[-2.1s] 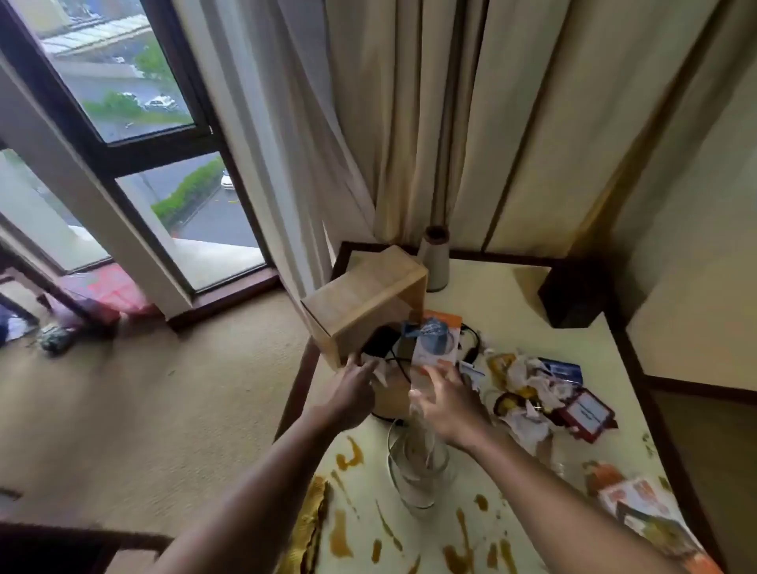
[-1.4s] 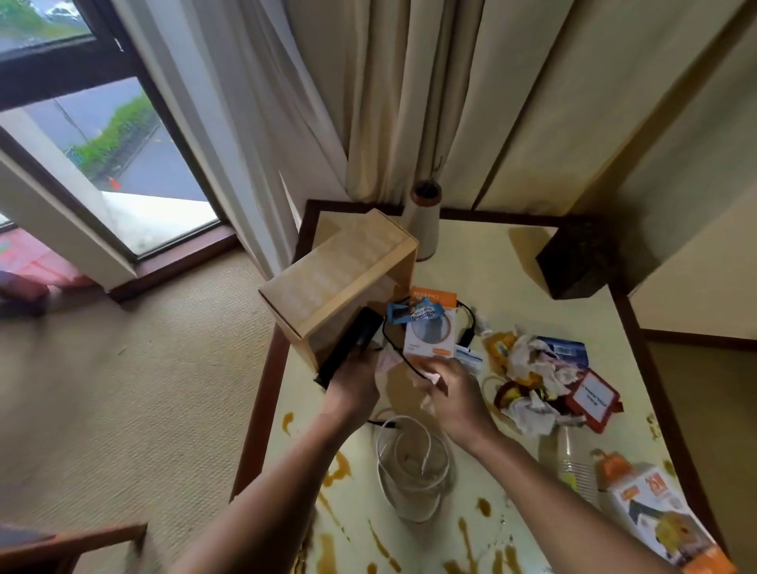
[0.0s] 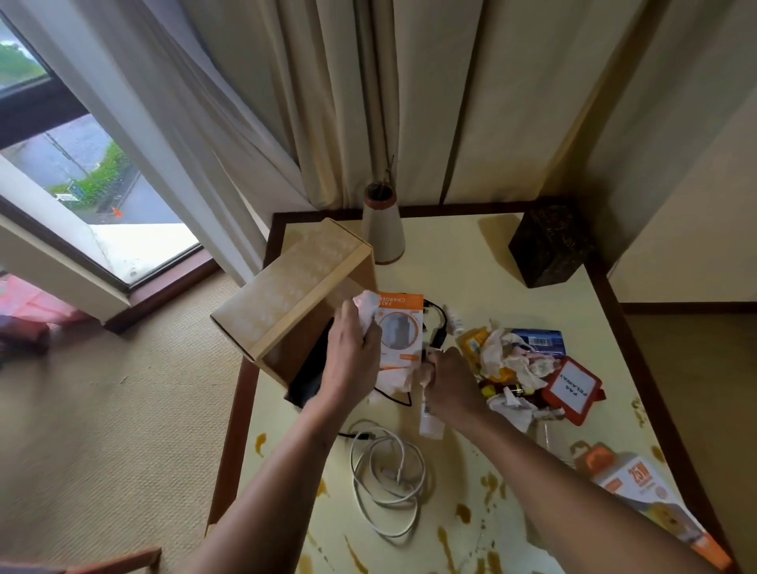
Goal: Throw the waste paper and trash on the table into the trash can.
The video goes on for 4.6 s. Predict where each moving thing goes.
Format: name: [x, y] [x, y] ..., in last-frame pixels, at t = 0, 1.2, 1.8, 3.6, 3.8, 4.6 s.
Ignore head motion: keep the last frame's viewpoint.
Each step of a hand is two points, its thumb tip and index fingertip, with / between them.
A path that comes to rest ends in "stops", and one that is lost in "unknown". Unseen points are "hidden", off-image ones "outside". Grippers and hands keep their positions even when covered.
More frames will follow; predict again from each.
crumpled white tissue: [368, 308] [404, 377] [396, 354] outside outside hidden
bunch of crumpled white tissues: [512, 361] [508, 354] [504, 384] outside outside outside
left hand: [372, 319]/[367, 317] [383, 382]/[389, 365] [395, 365]/[391, 357] outside outside outside
right hand: [425, 369]/[427, 369] [508, 359]/[503, 343] [488, 420]/[502, 374] outside outside outside

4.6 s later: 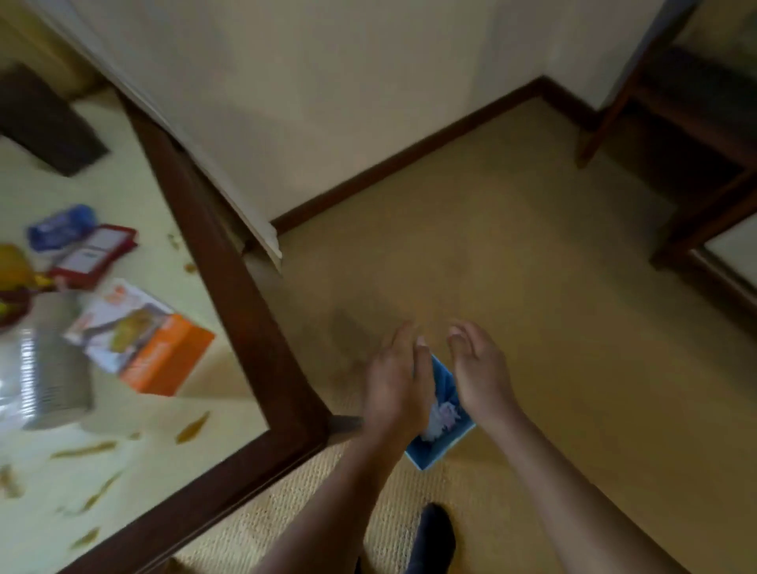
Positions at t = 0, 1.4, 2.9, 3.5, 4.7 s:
small crumpled paper scrap: hidden outside outside [404, 381] hidden
small crumpled white paper ball: hidden hidden [162, 272] [429, 387] hidden
left hand: [419, 341]/[417, 324] outside outside/[8, 259] [403, 385]/[416, 373] [269, 321]/[282, 274]
right hand: [455, 331]/[444, 323] outside [164, 280]/[165, 248] [441, 394]/[435, 387] [356, 294]/[339, 280]

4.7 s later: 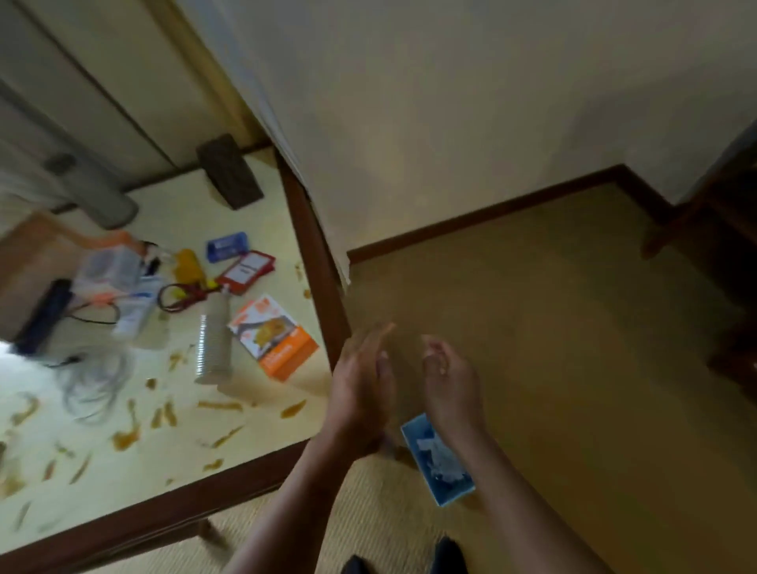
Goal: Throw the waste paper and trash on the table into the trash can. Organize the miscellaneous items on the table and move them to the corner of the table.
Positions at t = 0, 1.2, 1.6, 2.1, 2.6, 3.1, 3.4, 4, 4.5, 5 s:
white tube with blue label: [137, 307] [137, 307] [137, 307] [137, 307] [137, 307] [137, 307] [137, 307] [137, 307] [137, 307] [129, 292]
yellow bottle with white cap: [187, 267] [187, 267] [187, 267] [185, 264] [184, 266] [191, 262] [178, 255] hidden hidden hidden
small blue pack: [227, 246] [227, 246] [227, 246] [218, 250] [236, 237] [240, 278] [242, 279] [173, 182] [152, 191] [169, 193]
red badge holder with lanyard: [245, 271] [245, 271] [245, 271] [245, 271] [241, 280] [242, 296] [239, 287] [160, 188] [154, 204] [174, 204]
stack of disposable cups: [213, 338] [133, 238] [148, 202] [151, 219] stops
orange and white fast charger box: [272, 336] [186, 222] [173, 188] [178, 206] stops
small yellow and black glue stick: [175, 277] [175, 277] [175, 277] [175, 277] [199, 275] [214, 266] [201, 249] [99, 172] [113, 209] [96, 234]
left hand: [379, 354]/[390, 325] [128, 235]/[119, 228] [150, 209]/[139, 204] [173, 289]/[185, 256] [189, 284]/[200, 269] [197, 284]/[192, 269] [188, 261]/[184, 252] [92, 172]/[84, 166] [95, 208]/[83, 186] [44, 372]/[41, 346]
right hand: [433, 348]/[422, 335] [150, 226]/[191, 193] [147, 195]/[177, 175] [189, 240]/[207, 231] [205, 242]/[211, 216] [212, 273]/[217, 257] [211, 293]/[219, 259] [138, 184]/[155, 173] [123, 204]/[146, 175] [97, 313]/[124, 280]

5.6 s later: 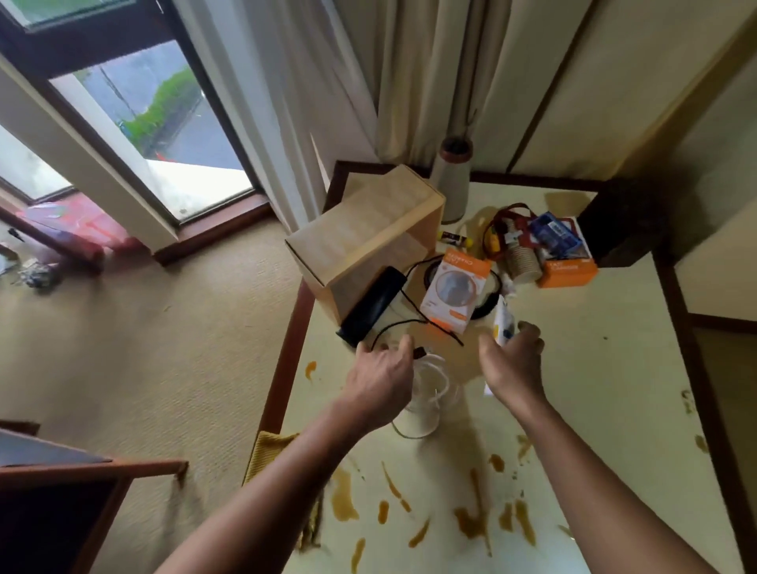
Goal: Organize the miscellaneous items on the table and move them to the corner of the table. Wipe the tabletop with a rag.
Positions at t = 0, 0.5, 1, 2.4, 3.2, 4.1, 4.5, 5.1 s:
open wooden box: [367, 240] [367, 240] [367, 240] [367, 240] [364, 232] [367, 191] stops
black power strip with cord: [371, 307] [361, 285] [377, 290] [459, 221] [469, 216] stops
coiled white cable: [420, 394] [411, 297] [406, 326] [500, 237] [484, 239] stops
orange and white box with round gray picture: [455, 290] [449, 286] [468, 281] [519, 183] [529, 191] stops
white tube with blue label: [500, 335] [450, 265] [463, 268] [524, 176] [535, 182] stops
yellow rag: [279, 473] [279, 473] [279, 473] [279, 473] [279, 473] [279, 473] [283, 486] [301, 451]
left hand: [403, 360]/[410, 356] [393, 281]/[382, 272] [389, 293]/[383, 277] [498, 220]/[490, 191] [317, 242]/[298, 242] [289, 281]/[302, 285] [240, 446]/[265, 460] [249, 409]/[263, 407]
right hand: [489, 340]/[513, 330] [435, 265]/[479, 261] [440, 287]/[482, 269] [522, 179]/[530, 179] [431, 230]/[432, 198] [409, 295]/[411, 263] [313, 478]/[300, 430] [269, 475]/[297, 427]

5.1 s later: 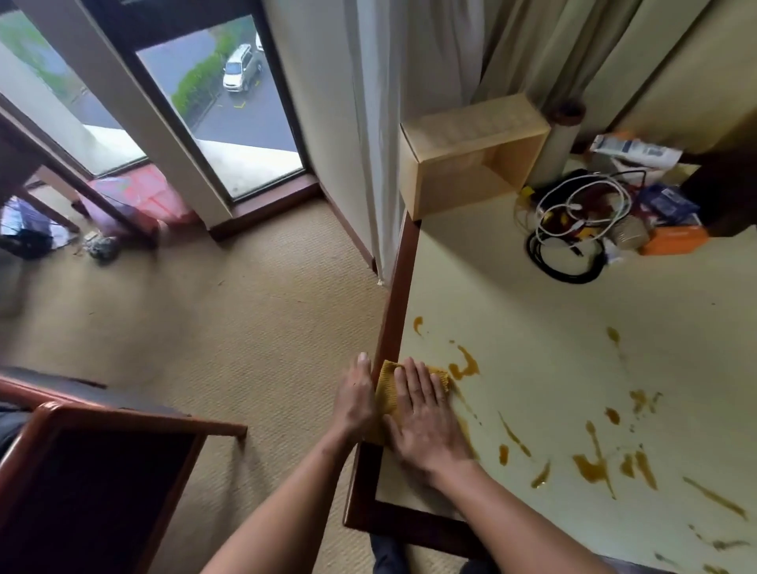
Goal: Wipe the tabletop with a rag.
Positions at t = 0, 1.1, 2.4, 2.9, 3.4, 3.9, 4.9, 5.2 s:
yellow rag: [410, 400] [456, 405] [432, 345] [497, 368] [523, 434] [490, 291] [553, 455] [593, 467]
left hand: [369, 355]/[373, 358] [385, 333]/[378, 313] [370, 389]/[368, 368] [432, 424]/[427, 382] [447, 424]/[439, 381] [448, 422]/[440, 379] [462, 429]/[452, 384] [530, 420]/[516, 378]
right hand: [388, 418]/[405, 378] [432, 398]/[432, 359] [401, 352]/[409, 320] [469, 373]/[479, 338] [499, 451]/[502, 405] [473, 301]/[476, 272] [547, 485]/[546, 436] [586, 495]/[589, 446]

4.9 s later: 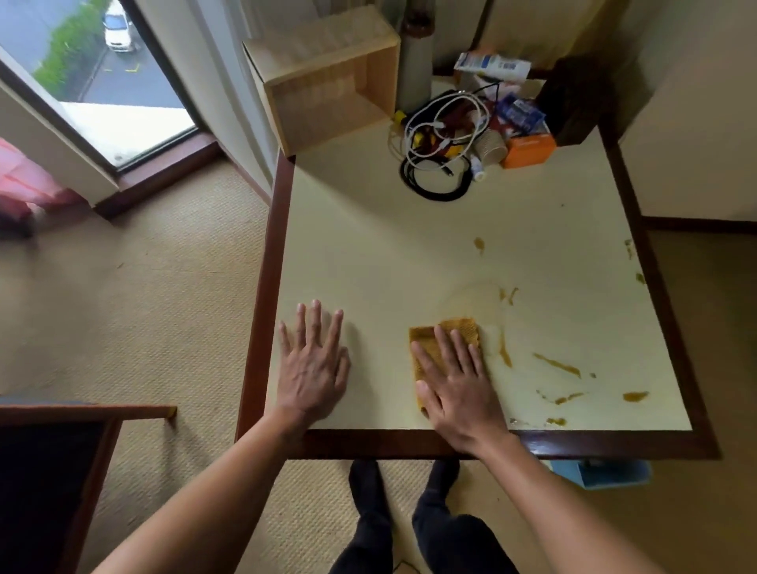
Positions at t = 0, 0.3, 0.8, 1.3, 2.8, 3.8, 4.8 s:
yellow rag: [446, 363] [486, 365] [492, 226] [478, 229] [488, 386] [664, 397] [600, 196]
left hand: [344, 349]/[334, 310] [404, 329]/[393, 295] [408, 331]/[395, 295] [407, 336]/[395, 296] [405, 335]/[394, 300] [533, 372]/[504, 339] [532, 299]/[509, 263]
right hand: [424, 383]/[422, 342] [456, 385]/[459, 343] [466, 229]/[477, 201] [453, 237]/[454, 210] [469, 413]/[465, 369] [641, 413]/[637, 371] [580, 198]/[583, 174]

